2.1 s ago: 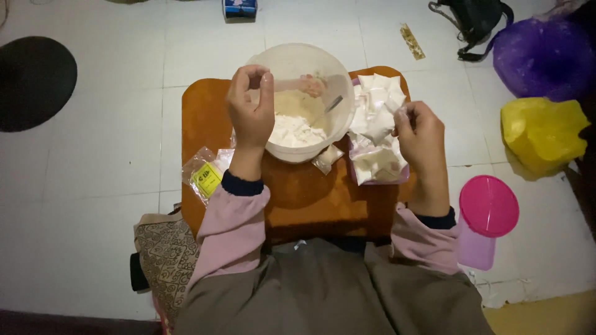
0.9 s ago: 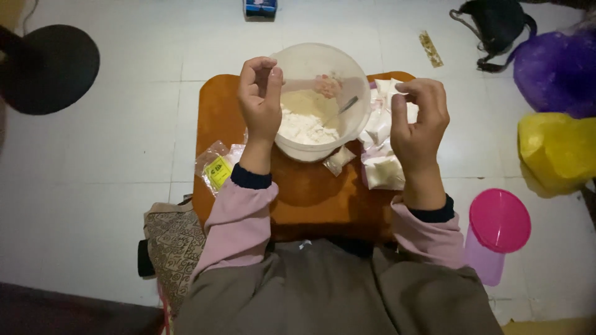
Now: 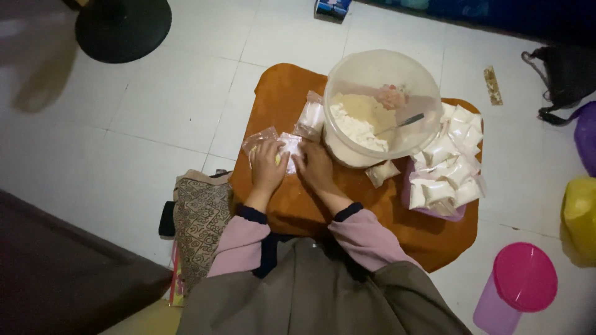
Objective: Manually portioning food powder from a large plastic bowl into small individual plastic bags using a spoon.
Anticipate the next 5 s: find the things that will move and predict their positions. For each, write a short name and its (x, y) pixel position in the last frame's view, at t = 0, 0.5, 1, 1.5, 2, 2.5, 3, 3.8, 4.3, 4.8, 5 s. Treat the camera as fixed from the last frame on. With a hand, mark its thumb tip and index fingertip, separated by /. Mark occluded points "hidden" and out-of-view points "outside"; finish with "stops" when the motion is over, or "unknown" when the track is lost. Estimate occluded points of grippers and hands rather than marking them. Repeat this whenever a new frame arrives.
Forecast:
small clear plastic bag: hidden hidden (302, 153) (304, 154) (315, 155) (313, 153) (345, 110) (374, 84) (376, 72) (376, 82) (376, 90)
left hand: (288, 155)/(284, 147) (293, 160)/(290, 146) (288, 155)/(286, 154) (284, 152)/(284, 152) (267, 137)/(275, 134) (312, 160)/(313, 139) (345, 109)/(337, 109) (358, 84)/(351, 75) (378, 85)/(373, 79) (372, 90)/(372, 80) (367, 92)/(371, 80)
right hand: (292, 156)/(299, 146) (304, 150)/(301, 142) (309, 156)/(305, 156) (307, 161)/(309, 156) (320, 154)/(325, 142) (326, 148)/(322, 136) (353, 142)/(367, 117) (402, 93)/(401, 72) (386, 91)/(388, 76) (377, 102)/(394, 86) (382, 97)/(393, 95)

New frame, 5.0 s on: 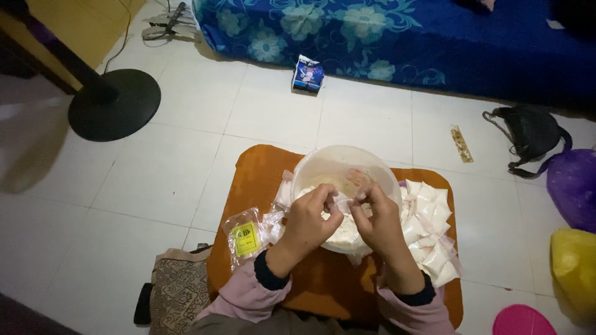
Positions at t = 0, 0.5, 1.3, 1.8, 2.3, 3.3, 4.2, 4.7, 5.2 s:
small clear plastic bag: (343, 200) (345, 205) (344, 208) (344, 209) (322, 200) (314, 189) (322, 196) (331, 198) (334, 200)
metal spoon: hidden hidden hidden hidden (379, 210) (351, 208) (388, 194) (408, 191) (395, 181)
left hand: (334, 205)/(336, 195) (350, 217)/(343, 189) (353, 224)/(345, 199) (356, 221)/(344, 200) (341, 213)/(323, 192) (331, 197)/(321, 180) (339, 204)/(327, 189) (345, 212)/(330, 188) (346, 211)/(332, 187)
right hand: (350, 202)/(360, 202) (349, 207)/(367, 211) (353, 208)/(369, 213) (354, 205)/(373, 208) (389, 203)/(400, 196) (357, 205)/(354, 196) (424, 189)/(426, 182) (454, 187)/(456, 180) (447, 169)/(452, 164)

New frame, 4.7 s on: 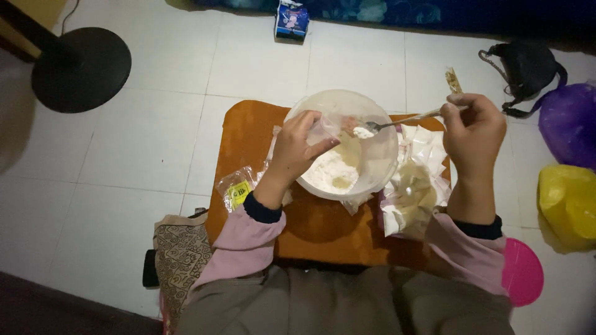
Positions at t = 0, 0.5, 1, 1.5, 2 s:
metal spoon: (402, 121) (389, 105) (355, 124) (344, 136) (385, 113)
right hand: (449, 108)/(452, 100) (443, 80)/(448, 74) (382, 111)/(380, 118) (361, 145)/(362, 147) (453, 112)/(482, 112)

